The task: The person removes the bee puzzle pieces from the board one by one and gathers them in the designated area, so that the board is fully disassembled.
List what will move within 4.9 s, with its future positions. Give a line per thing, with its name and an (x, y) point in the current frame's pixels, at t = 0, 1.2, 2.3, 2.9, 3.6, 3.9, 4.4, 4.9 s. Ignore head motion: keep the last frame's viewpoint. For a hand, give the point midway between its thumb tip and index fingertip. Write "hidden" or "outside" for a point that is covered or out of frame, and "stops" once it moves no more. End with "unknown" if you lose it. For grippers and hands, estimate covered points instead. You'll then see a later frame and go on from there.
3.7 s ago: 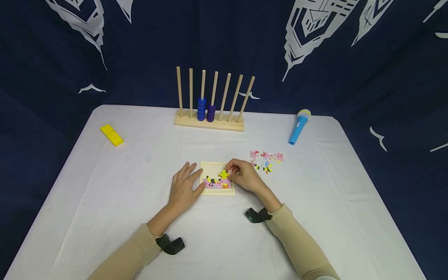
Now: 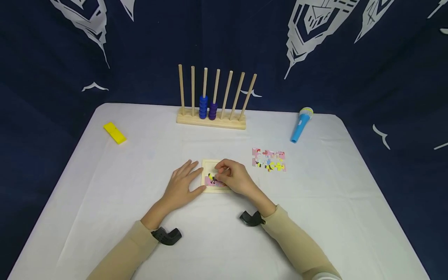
pink corner puzzle piece with bee stripes: (209, 180) (209, 181) (208, 181) (210, 180) (257, 173) stops
right hand: (221, 173) (215, 180) (214, 179) (217, 175) (263, 169) (264, 170) (268, 169) (255, 165)

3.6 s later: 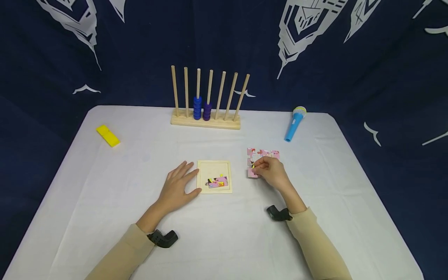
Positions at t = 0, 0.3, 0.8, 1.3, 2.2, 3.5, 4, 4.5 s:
right hand: (258, 168) (259, 170) (263, 168) (250, 164) (216, 180) (216, 183) (216, 184) (217, 178)

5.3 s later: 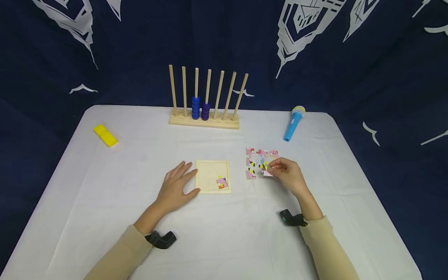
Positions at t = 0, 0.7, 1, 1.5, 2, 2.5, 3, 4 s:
right hand: (273, 168) (273, 173) (278, 169) (256, 170) (227, 176) (224, 180) (225, 181) unknown

